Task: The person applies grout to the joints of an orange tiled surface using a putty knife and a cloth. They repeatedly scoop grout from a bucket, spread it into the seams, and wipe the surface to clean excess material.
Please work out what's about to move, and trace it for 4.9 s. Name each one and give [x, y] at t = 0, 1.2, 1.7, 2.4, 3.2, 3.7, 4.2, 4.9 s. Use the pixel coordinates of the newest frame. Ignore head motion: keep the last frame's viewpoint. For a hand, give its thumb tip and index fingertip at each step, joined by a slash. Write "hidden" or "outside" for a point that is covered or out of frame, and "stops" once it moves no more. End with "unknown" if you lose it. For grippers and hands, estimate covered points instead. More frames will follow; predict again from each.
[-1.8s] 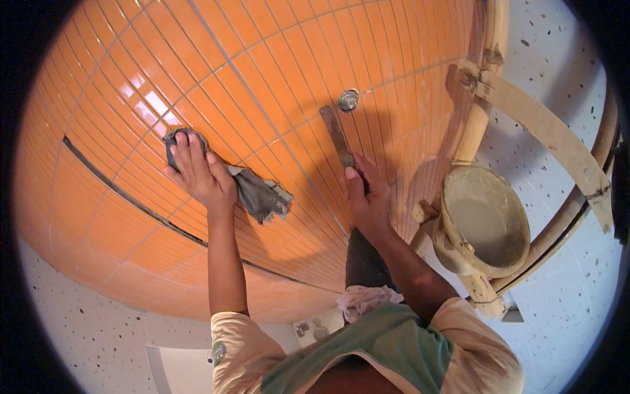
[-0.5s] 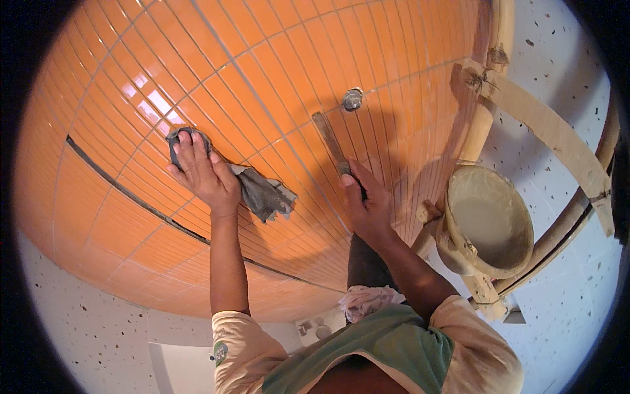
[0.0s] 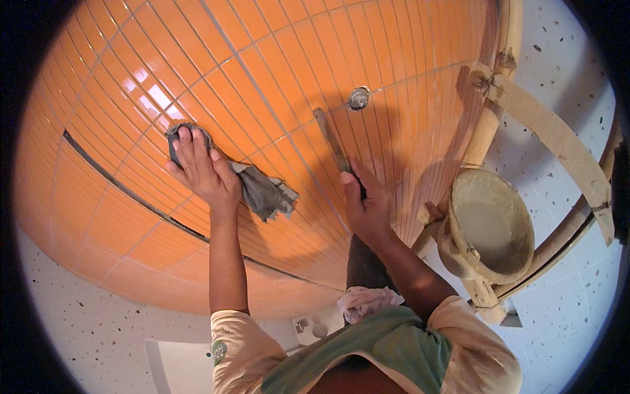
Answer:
green-handled putty knife: [342, 162] [345, 160] [353, 169] [356, 156] [369, 152] [365, 148] [361, 123] [354, 111]
right hand: [347, 179]/[351, 161] [347, 178]/[353, 156] [355, 182]/[360, 162] [358, 172]/[363, 154] [372, 171]/[376, 155] [367, 167]/[371, 151] [367, 142]/[370, 124] [360, 131]/[365, 115]

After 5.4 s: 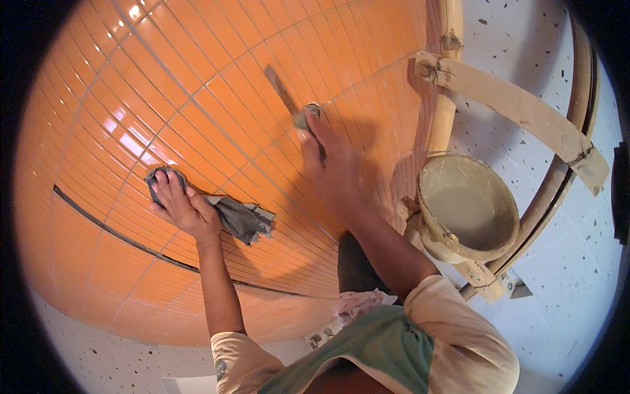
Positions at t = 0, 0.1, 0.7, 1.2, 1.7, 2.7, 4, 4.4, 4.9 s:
green-handled putty knife: [298, 117] [320, 153] [373, 131] [381, 170] [363, 188] [361, 195] [248, 244] [252, 240] [227, 243]
grey cloth rag: [219, 207] [218, 206] [219, 208] [219, 208] [263, 196] [229, 246] [238, 271] stops
right hand: [303, 135]/[308, 116] [323, 168]/[328, 147] [375, 144]/[376, 133] [377, 178]/[383, 167] [366, 203]/[371, 186] [366, 212]/[367, 194] [257, 256]/[248, 237] [262, 254]/[258, 235] [236, 256]/[230, 237]

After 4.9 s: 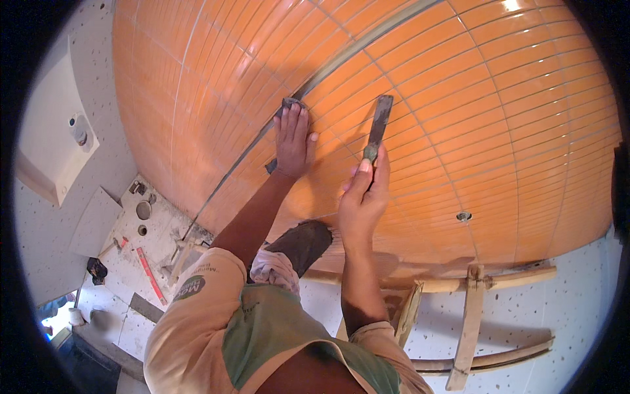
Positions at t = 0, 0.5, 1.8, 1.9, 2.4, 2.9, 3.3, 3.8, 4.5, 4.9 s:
green-handled putty knife: [371, 150] [348, 146] [334, 147] [333, 157] [352, 115] [329, 138] [346, 182] [431, 236] [424, 266] [422, 264]
grey cloth rag: [285, 131] [285, 131] [285, 131] [283, 132] [284, 131] [284, 130] [284, 129] [313, 128] [323, 162] [368, 176]
left hand: [313, 133]/[303, 110] [312, 134]/[302, 110] [312, 135]/[302, 112] [311, 135]/[301, 111] [310, 134]/[301, 111] [312, 133]/[302, 111] [310, 133]/[300, 110] [354, 135]/[354, 106] [334, 166]/[350, 150] [373, 179]/[393, 166]
right hand: [363, 166]/[373, 150] [345, 158]/[356, 142] [332, 155]/[337, 135] [333, 160]/[337, 140] [345, 124]/[348, 106] [321, 145]/[322, 131] [339, 193]/[345, 174] [423, 245]/[432, 227] [417, 274]/[428, 260] [414, 271]/[425, 257]

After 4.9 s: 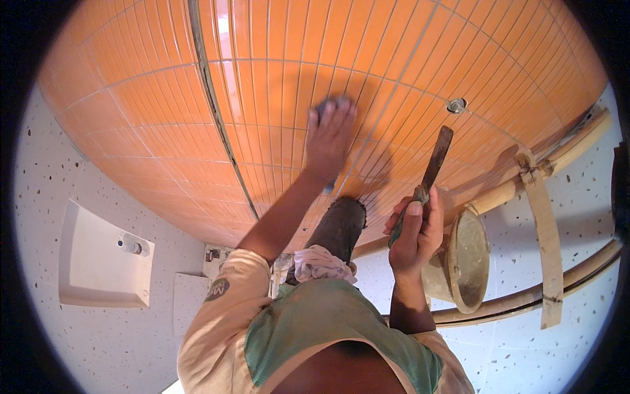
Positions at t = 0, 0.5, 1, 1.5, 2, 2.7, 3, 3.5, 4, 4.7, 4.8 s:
green-handled putty knife: [422, 191] [427, 198] [432, 207] [427, 225] [420, 237] [434, 193] [447, 153] [417, 126] [365, 98] [193, 44] [197, 41]
grey cloth rag: [331, 133] [346, 129] [356, 71] [415, 102] [422, 98] [428, 88] [368, 81] [417, 142] [393, 138] [470, 156] [451, 172]
left hand: [341, 132]/[345, 109] [357, 116]/[357, 89] [396, 63]/[392, 27] [424, 94]/[442, 72] [435, 74]/[459, 59] [438, 58]/[471, 64] [360, 41]/[402, 38] [407, 114]/[410, 112] [362, 58]/[381, 58] [180, 25]/[196, 16] [184, 21]/[199, 15]
right hand: [414, 205]/[424, 180] [419, 211]/[429, 189] [422, 221]/[434, 200] [414, 239]/[429, 223] [411, 244]/[424, 227] [428, 203]/[432, 188] [452, 158]/[446, 143] [404, 156]/[423, 139] [402, 154]/[395, 142] [464, 145]/[473, 147] [451, 168]/[454, 170]

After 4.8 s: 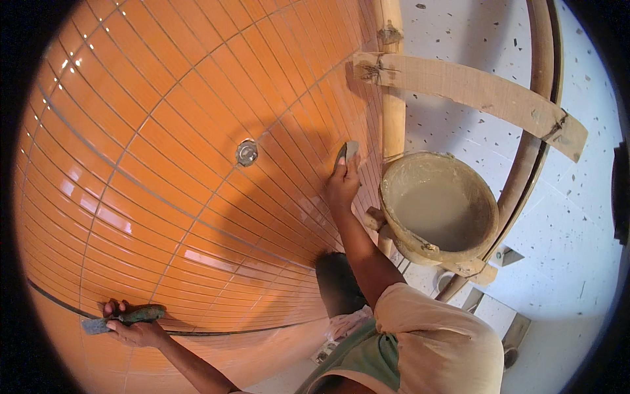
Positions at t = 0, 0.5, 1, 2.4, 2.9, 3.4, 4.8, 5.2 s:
green-handled putty knife: [123, 318] [126, 325] [126, 329] [123, 323] [122, 319] [124, 321] [211, 374] [265, 378]
grey cloth rag: [346, 154] [334, 98] [335, 67] [287, 135] [350, 178] [357, 171] [206, 243] [197, 255]
left hand: [106, 321]/[105, 305] [108, 330]/[106, 311] [108, 334]/[104, 313] [107, 328]/[106, 312] [105, 327]/[105, 306] [105, 328]/[104, 309] [195, 379]/[193, 368] [250, 380]/[252, 374]
right hand: [341, 154]/[348, 147] [317, 106]/[324, 94] [328, 79]/[337, 67] [277, 161]/[270, 148] [335, 179]/[344, 170] [349, 169]/[347, 164] [217, 254]/[212, 252] [212, 262]/[208, 262]

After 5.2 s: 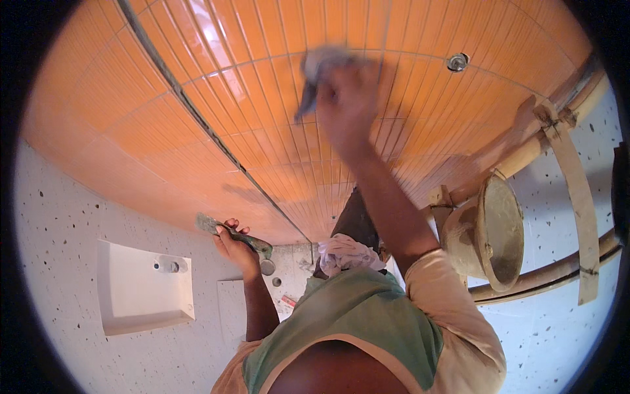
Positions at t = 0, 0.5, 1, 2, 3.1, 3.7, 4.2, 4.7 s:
green-handled putty knife: [232, 235] [272, 213] [374, 218] [483, 225] hidden hidden hidden hidden
grey cloth rag: [321, 75] [360, 166] [517, 224] [484, 239] [495, 253] [508, 259] [510, 254] [530, 235]
left hand: [217, 226]/[224, 222] [260, 203]/[269, 201] [382, 206]/[386, 199] [489, 234]/[489, 218] [487, 193]/[491, 180] [513, 225]/[519, 210] [484, 193]/[490, 179] [492, 193]/[499, 177]
right hand: [327, 93]/[326, 89] [373, 177]/[372, 168] [523, 215]/[526, 212] [481, 240]/[483, 224] [503, 232]/[512, 228] [504, 245]/[512, 242] [511, 235]/[515, 244] [534, 224]/[534, 228]

